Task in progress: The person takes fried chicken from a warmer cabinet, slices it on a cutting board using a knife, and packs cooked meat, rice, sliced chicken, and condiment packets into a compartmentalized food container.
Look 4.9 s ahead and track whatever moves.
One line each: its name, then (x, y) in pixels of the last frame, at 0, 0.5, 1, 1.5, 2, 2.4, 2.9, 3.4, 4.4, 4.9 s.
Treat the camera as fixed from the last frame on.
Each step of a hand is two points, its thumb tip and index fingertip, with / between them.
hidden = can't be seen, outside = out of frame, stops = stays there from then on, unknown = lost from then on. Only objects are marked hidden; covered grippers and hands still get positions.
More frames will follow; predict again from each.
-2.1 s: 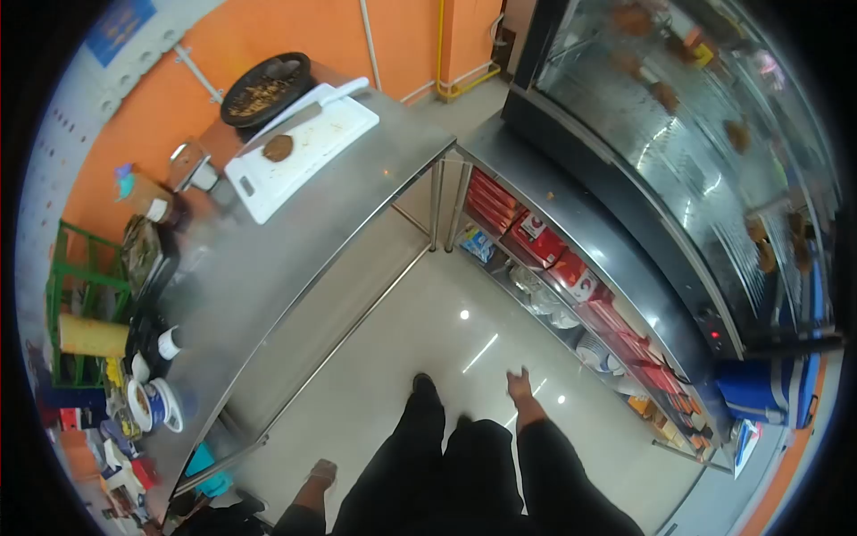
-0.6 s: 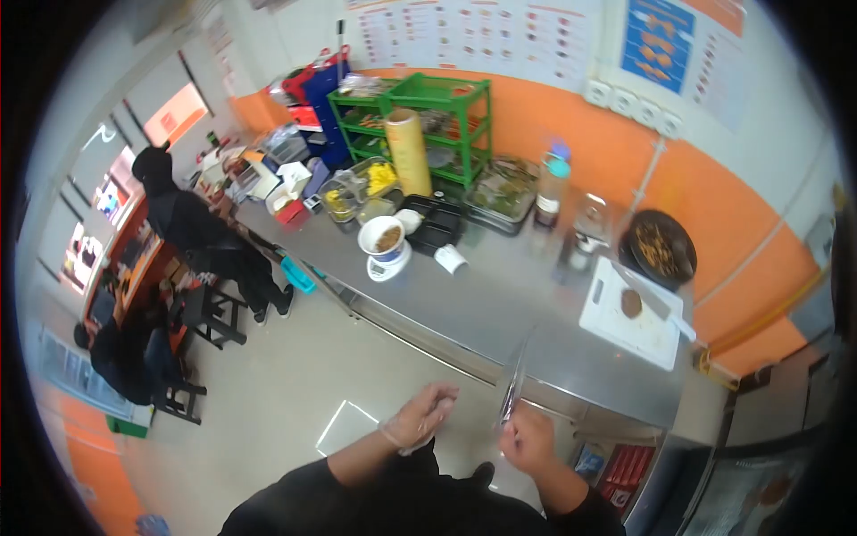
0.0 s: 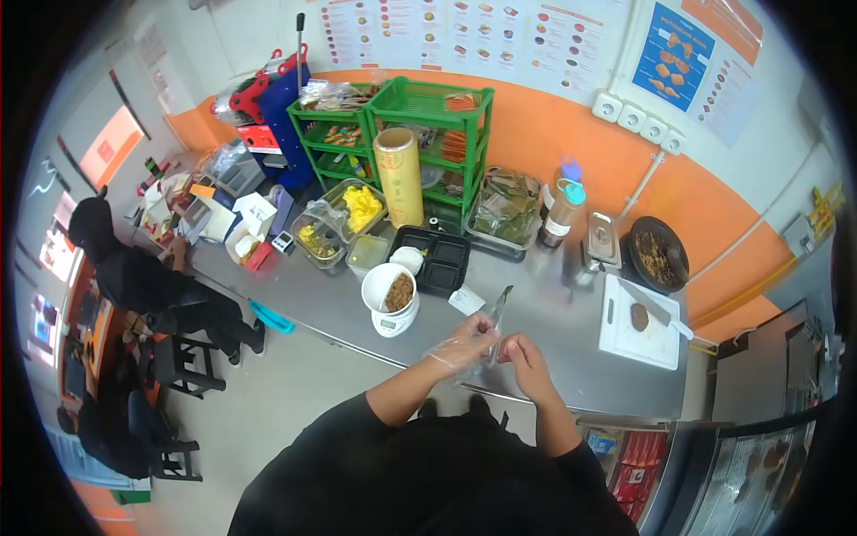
clear plastic pouch of crispy topping: (493, 328) (500, 324) (497, 332) (493, 333) (482, 335) (460, 335) (464, 341) (492, 340) (489, 326) (477, 347)
left hand: (501, 332)/(492, 326) (504, 330)/(499, 328) (493, 327)/(489, 333) (494, 326)/(489, 333) (477, 326)/(472, 323) (447, 327)/(442, 323) (465, 354)/(467, 347) (489, 354)/(497, 335) (497, 339)/(500, 299) (500, 339)/(505, 328)
right hand: (507, 343)/(505, 349) (506, 322)/(501, 332) (501, 331)/(504, 336) (505, 330)/(509, 334) (506, 362)/(510, 309) (458, 362)/(468, 306) (467, 355)/(466, 313) (488, 358)/(504, 305) (527, 290)/(509, 275) (511, 310)/(491, 308)

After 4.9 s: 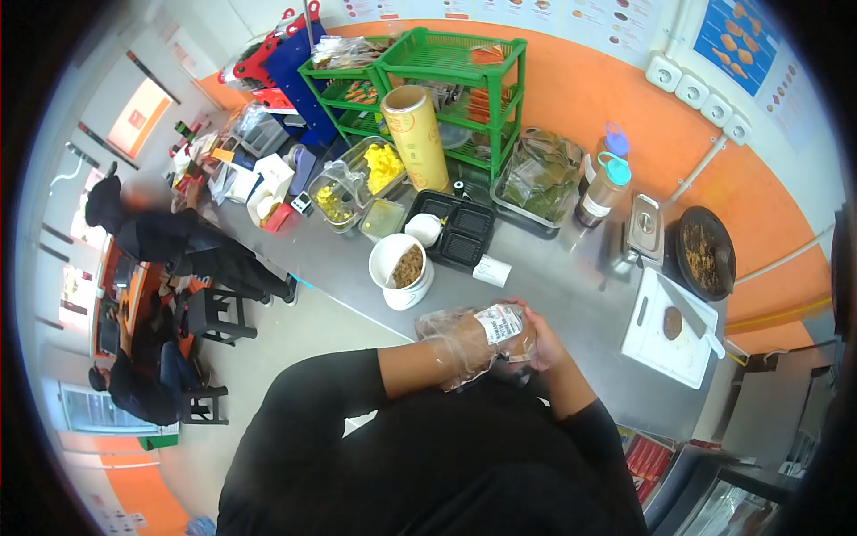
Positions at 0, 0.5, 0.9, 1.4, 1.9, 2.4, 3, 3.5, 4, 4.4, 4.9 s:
clear plastic pouch of crispy topping: (482, 342) (475, 344) (461, 344) (483, 326) (514, 314) (513, 323) (507, 323) (512, 324) (524, 317) (517, 327) (510, 382)
left hand: (507, 339)/(516, 325) (502, 351)/(499, 337) (490, 360)/(485, 350) (438, 303)/(441, 299) (401, 266)/(405, 261) (403, 253)/(409, 250) (401, 264)/(405, 259) (407, 254)/(410, 252) (404, 253)/(414, 245) (400, 252)/(412, 239) (468, 376)/(497, 341)
right hand: (527, 304)/(505, 298) (503, 321)/(479, 318) (488, 328)/(466, 323) (500, 320)/(478, 318) (527, 318)/(509, 317) (532, 322)/(507, 319) (528, 320)/(507, 320) (533, 321)/(508, 318) (530, 318)/(509, 317) (520, 326)/(493, 325) (514, 363)/(486, 357)

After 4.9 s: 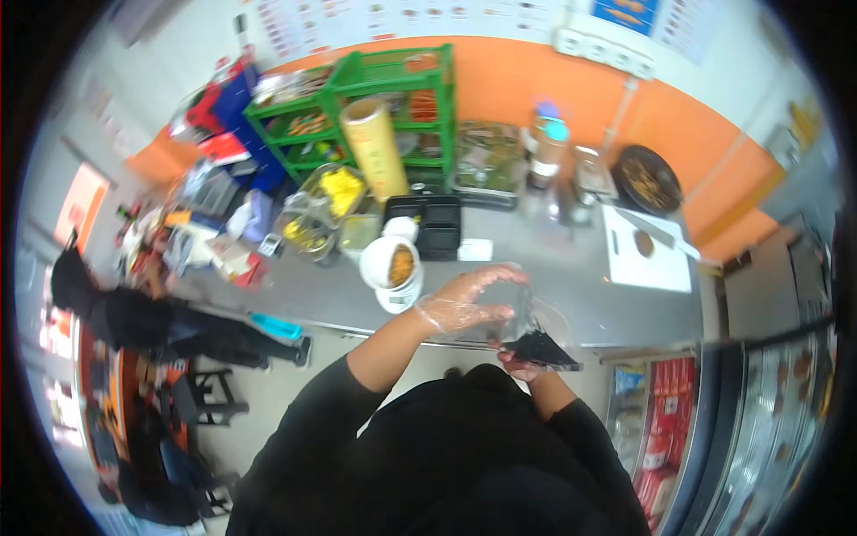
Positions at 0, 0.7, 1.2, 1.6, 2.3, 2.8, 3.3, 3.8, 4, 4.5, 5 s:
clear plastic pouch of crispy topping: (533, 332) (585, 401) (605, 414) (622, 413) hidden hidden hidden hidden hidden hidden hidden
white paper bowl of food: (390, 263) (390, 263) (390, 263) (390, 263) (390, 263) (390, 263) (402, 259) (297, 230) (223, 247) (156, 244) (162, 243)
left hand: (509, 316)/(521, 275) (586, 402)/(588, 389) (453, 438)/(448, 427) (438, 442)/(430, 433) (432, 456)/(422, 453) (350, 472)/(339, 467) (306, 423)/(299, 421) (236, 351)/(231, 348) (212, 318)/(207, 315) (183, 322)/(181, 317) (199, 363)/(197, 360)
right hand: (529, 315)/(503, 318) (583, 424)/(590, 402) (602, 420)/(602, 422) (616, 409)/(623, 417) (571, 418)/(567, 414) (452, 264)/(452, 262) (426, 248)/(431, 250) (321, 212)/(332, 209) (243, 228)/(245, 228) (163, 235)/(165, 235) (167, 236)/(168, 236)

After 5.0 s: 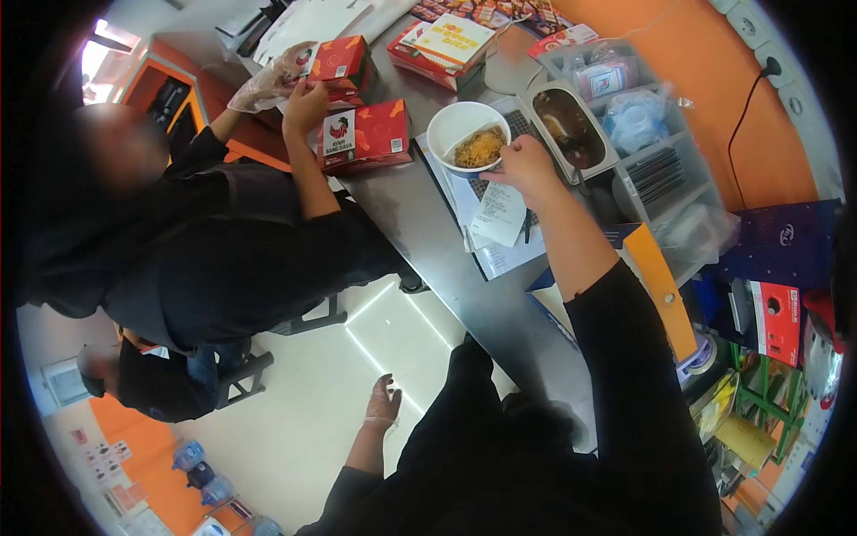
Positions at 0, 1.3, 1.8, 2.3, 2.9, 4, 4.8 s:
white paper receipt: (689, 483) (689, 483) (689, 483) (689, 483) (689, 483) (675, 487) (672, 480)
left hand: (398, 388)/(388, 371) (399, 382)/(393, 373) (395, 393)/(398, 386) (513, 452)/(515, 444) (647, 524)/(650, 522) (663, 511)/(671, 504) (661, 505)/(672, 495)
right hand: (501, 144)/(502, 148) (532, 415)/(512, 403) (544, 482)/(536, 477) outside/(474, 534) outside (682, 490)/(688, 483) (695, 476)/(695, 477)

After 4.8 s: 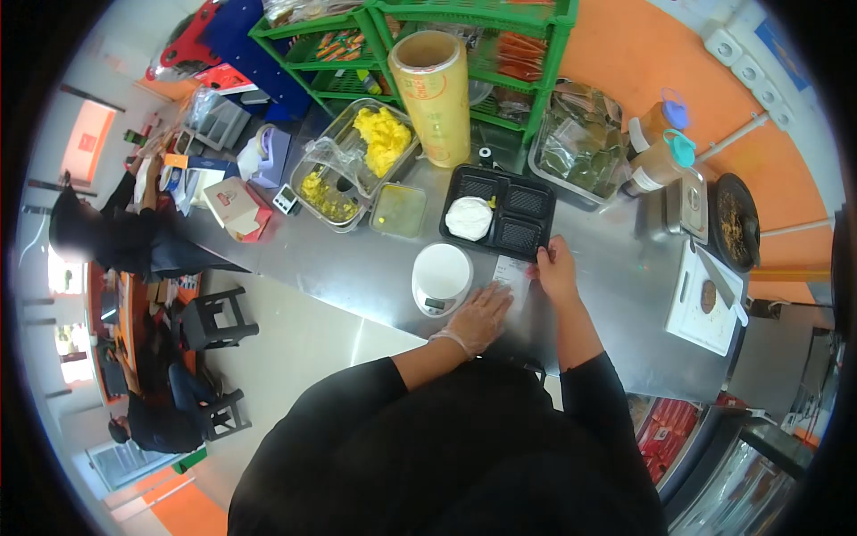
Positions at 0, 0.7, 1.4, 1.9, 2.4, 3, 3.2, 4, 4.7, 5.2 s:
black compartment food tray: (498, 213) (575, 250) (576, 250) (576, 250) (576, 250) (576, 250) (576, 250) (576, 248) (549, 249) (538, 248)
white paper receipt: (510, 279) (516, 280) (514, 285) (514, 285) (514, 285) (514, 285) (514, 285) (514, 282) (511, 295) (513, 299)
small yellow food scrap: (493, 202) (493, 202) hidden hidden (304, 175) hidden hidden hidden hidden hidden
left hand: (501, 322)/(510, 295) (527, 298)/(534, 280) (574, 232)/(575, 220) (574, 216)/(577, 214) (314, 173)/(309, 170) (387, 200)/(383, 174) (431, 231)/(430, 201) (502, 292)/(493, 261) (499, 295)/(498, 269) (497, 299)/(499, 281)
right hand: (540, 245)/(544, 248) (608, 265)/(619, 258) (616, 337)/(618, 332) (611, 343)/(612, 338) (599, 341)/(597, 337) (572, 315)/(572, 313) (559, 301)/(566, 296) (608, 287)/(621, 269) (585, 284)/(597, 259) (580, 273)/(595, 247)

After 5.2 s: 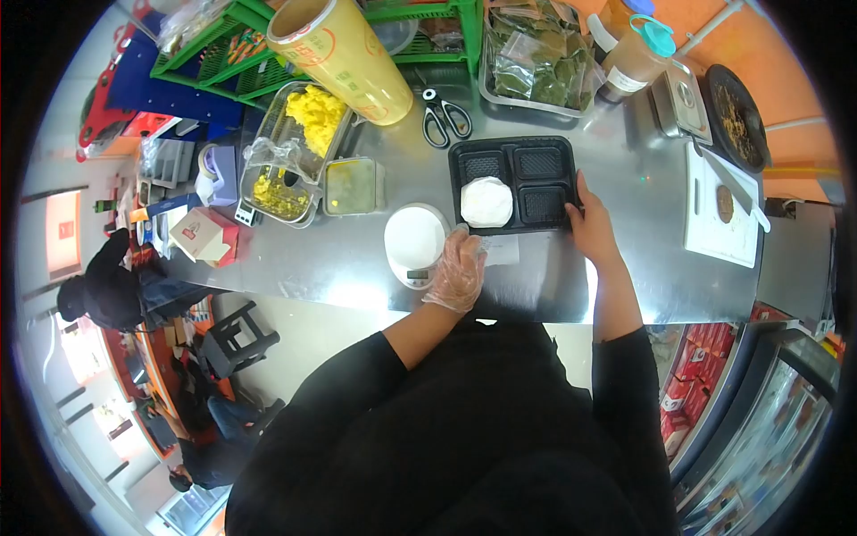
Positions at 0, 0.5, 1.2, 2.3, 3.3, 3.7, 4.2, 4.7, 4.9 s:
round brown meat patty: (724, 204) (724, 204) (724, 204) (730, 218) (722, 200) (731, 207) (557, 203) (524, 188) (521, 188)
left hand: (482, 253)/(476, 234) (478, 255)/(474, 239) (710, 256)/(719, 219) (729, 230)/(739, 211) (724, 207)/(725, 193) (736, 208)/(733, 200) (573, 196)/(558, 176) (538, 203)/(527, 167) (531, 198)/(520, 174)
right hand: (571, 202)/(581, 169) (589, 216)/(612, 191) (749, 347)/(758, 345) (730, 344)/(729, 339) (724, 346)/(722, 342) (715, 348)/(713, 343) (681, 334)/(677, 330) (671, 332)/(667, 328) (671, 333)/(667, 329)

